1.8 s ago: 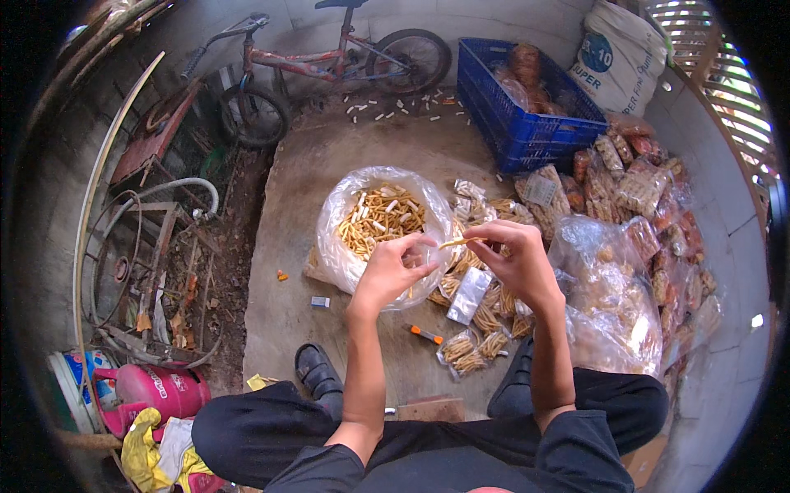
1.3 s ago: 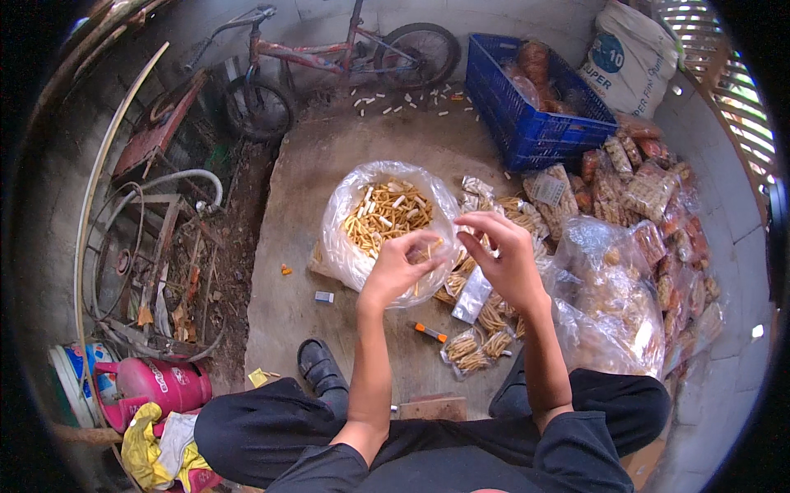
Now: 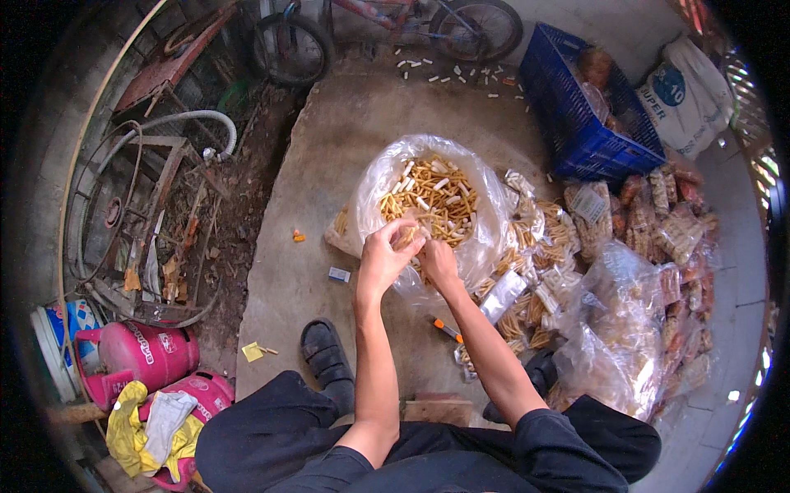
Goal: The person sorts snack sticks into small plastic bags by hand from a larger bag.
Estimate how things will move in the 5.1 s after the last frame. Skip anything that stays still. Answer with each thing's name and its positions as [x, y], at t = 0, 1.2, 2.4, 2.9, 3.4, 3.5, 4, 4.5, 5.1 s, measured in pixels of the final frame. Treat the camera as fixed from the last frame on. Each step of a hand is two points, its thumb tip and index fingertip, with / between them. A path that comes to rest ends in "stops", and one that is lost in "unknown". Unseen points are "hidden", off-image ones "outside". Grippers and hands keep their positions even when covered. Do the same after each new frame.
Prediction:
small clear plastic snack bag: [406, 234] [452, 239] [480, 251] [502, 253] [488, 262] [489, 264] [395, 215] [395, 234] [428, 239]
few yellow snack sticks: hidden [486, 203] [486, 250] hidden hidden hidden hidden hidden hidden
left hand: [421, 246]/[411, 231] [488, 265]/[478, 235] [504, 273]/[501, 247] [496, 295]/[493, 249] [489, 286]/[483, 240] [490, 285]/[487, 249] [412, 237]/[405, 222] [403, 255]/[396, 242] unknown
right hand: [420, 255]/[423, 256] [494, 233]/[493, 221] [511, 254]/[516, 236] [524, 239]/[531, 232] [505, 249]/[506, 239] [502, 252]/[503, 242] [445, 266]/[446, 243] [414, 267]/[419, 251] [461, 232]/[460, 225]

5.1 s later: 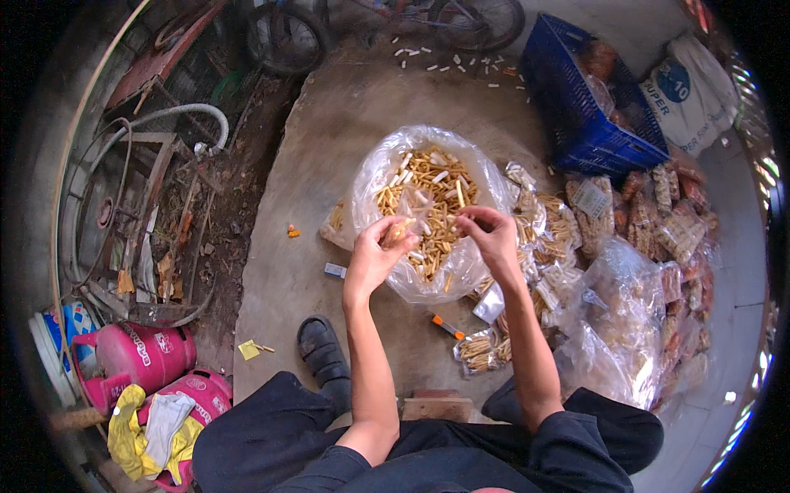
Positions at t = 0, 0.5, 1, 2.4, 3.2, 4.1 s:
small clear plastic snack bag: [425, 233] [462, 240] [470, 244] [486, 240] [485, 244] [472, 236]
few yellow snack sticks: [460, 205] [543, 201] [528, 202] [559, 227] hidden hidden
right hand: [459, 225]/[458, 217] [546, 226]/[549, 205] [527, 240]/[532, 221] [588, 242]/[587, 227] [548, 235]/[552, 227] [495, 229]/[498, 217]

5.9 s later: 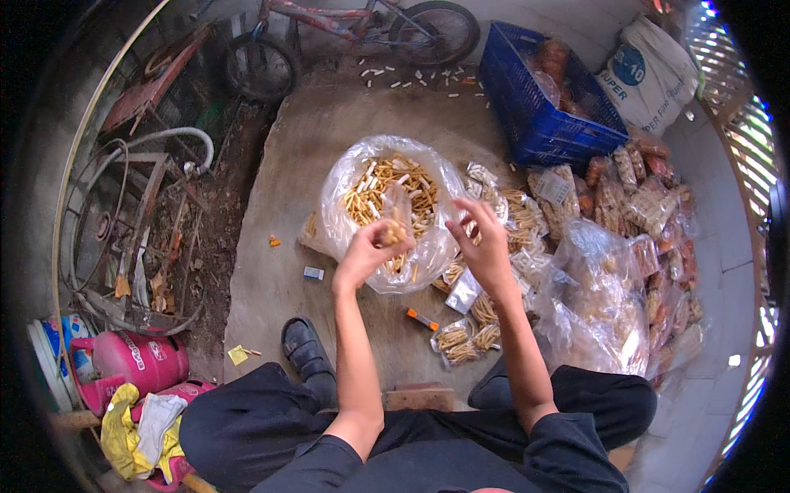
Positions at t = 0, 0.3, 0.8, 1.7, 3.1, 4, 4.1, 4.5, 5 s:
small clear plastic snack bag: [394, 224] [383, 233] [396, 235] [426, 233] [403, 247] [380, 250] [380, 250] [381, 245] [384, 233]
few yellow snack sticks: hidden hidden hidden hidden hidden hidden hidden [423, 222] [427, 196]
left hand: [411, 249]/[404, 235] [398, 251]/[385, 235] [408, 255]/[396, 238] [438, 253]/[430, 240] [418, 262]/[413, 241] [398, 258]/[389, 246] [399, 258]/[390, 245] [398, 253]/[387, 240] [408, 245]/[395, 228]
right hand: [449, 231]/[452, 214] [421, 283]/[429, 273] [431, 266]/[435, 261] [477, 213]/[486, 204] [425, 218]/[424, 216] [421, 275]/[419, 260] [421, 271]/[420, 256] [421, 234]/[420, 220] [428, 207]/[430, 194]

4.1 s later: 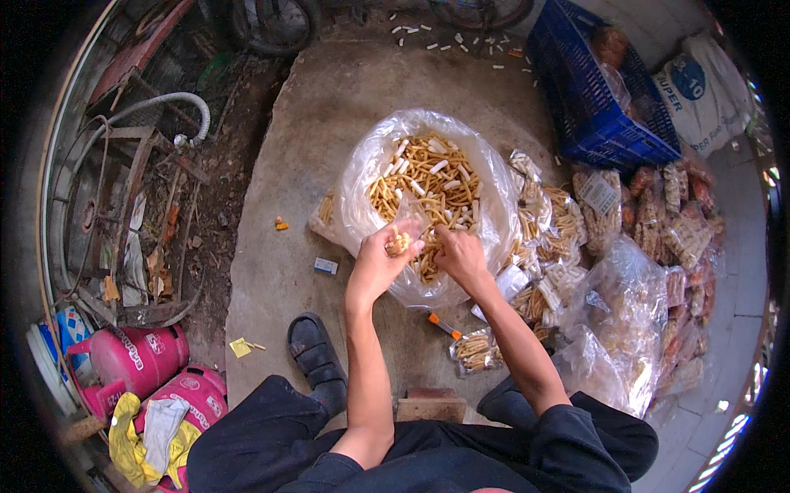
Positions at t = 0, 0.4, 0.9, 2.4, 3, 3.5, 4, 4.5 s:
small clear plastic snack bag: [401, 235] [403, 229] [408, 218] [462, 249] [465, 249] [463, 232] [463, 229] [458, 233]
few yellow snack sticks: hidden [453, 208] [463, 185] [507, 240] [512, 230] [516, 220] [510, 227] hidden
left hand: [422, 248]/[413, 230] [422, 241]/[409, 223] [434, 237]/[421, 212] [473, 279]/[468, 261] [477, 283]/[470, 263] [479, 258]/[465, 225] [480, 253]/[468, 225] [468, 253]/[457, 233]
right hand: [441, 256]/[442, 240] [449, 222]/[449, 205] [464, 198]/[467, 183] [510, 258]/[505, 238] [508, 251]/[503, 238] [528, 215]/[526, 197] [518, 220]/[530, 201] [487, 220]/[486, 212]

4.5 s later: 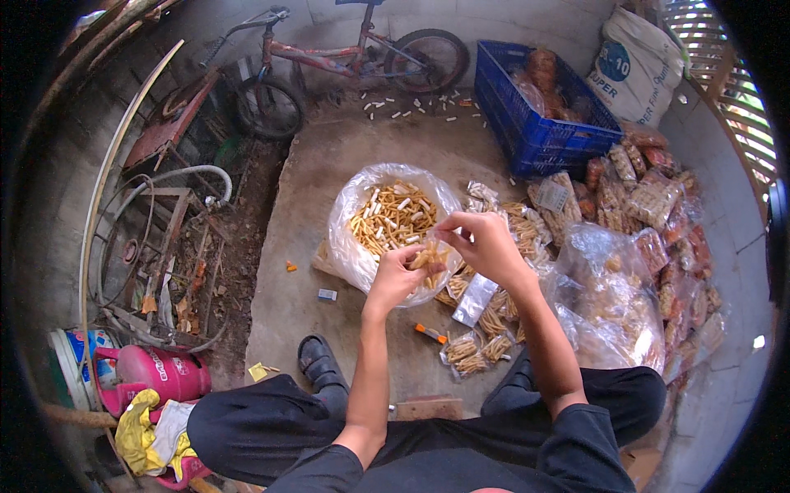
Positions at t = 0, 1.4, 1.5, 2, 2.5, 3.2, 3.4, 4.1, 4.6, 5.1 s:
small clear plastic snack bag: [431, 256] [443, 256] [444, 257] [448, 262] [452, 269] [435, 259] [441, 262] [436, 255] [442, 254] [449, 254]
left hand: [444, 272]/[435, 261] [445, 265]/[446, 250] [449, 267]/[448, 250] [441, 249]/[444, 239] [453, 259]/[459, 243] [445, 251]/[443, 250] [455, 270]/[445, 261] [439, 242]/[441, 237] [427, 230]/[436, 238] [432, 229]/[448, 231]
right hand: [448, 238]/[446, 233] [453, 243]/[455, 233] [451, 246]/[453, 237] [458, 245]/[457, 241] [457, 248]/[455, 242] [462, 237]/[465, 228] [465, 249]/[468, 242] [441, 243]/[440, 238] [442, 235]/[447, 235] [450, 230]/[449, 234]

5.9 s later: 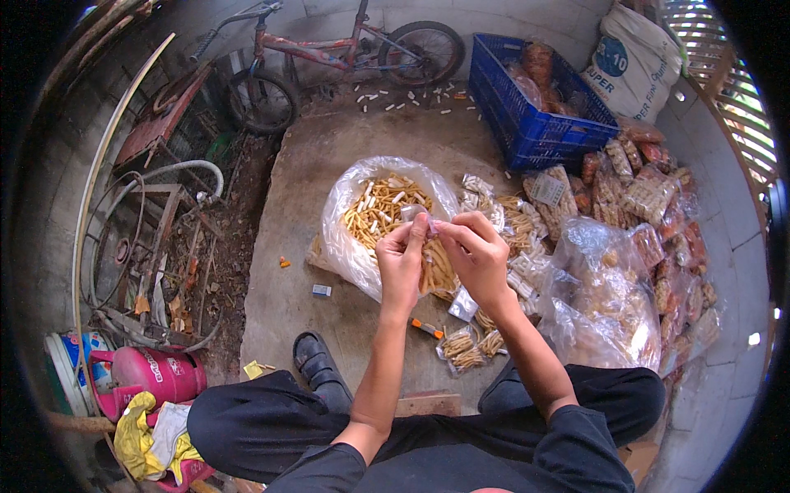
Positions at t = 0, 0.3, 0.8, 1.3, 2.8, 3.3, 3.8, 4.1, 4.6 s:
small clear plastic snack bag: [433, 260] [432, 260] [428, 260] [429, 260] [448, 253] [443, 255] [436, 257] stops
left hand: [420, 222]/[436, 235] [419, 223]/[434, 228] [418, 223]/[427, 226] [417, 224]/[421, 225] [439, 239]/[439, 225] [438, 231]/[439, 225] [429, 235]/[434, 228] [422, 235]/[430, 225] [426, 231]/[429, 223]
right hand: [442, 240]/[439, 228] [443, 243]/[436, 229] [433, 246]/[435, 232] [430, 239]/[432, 236] [449, 220]/[450, 231] [445, 226]/[444, 232] [441, 229]/[438, 226] [444, 236]/[436, 231] [448, 237]/[436, 231]

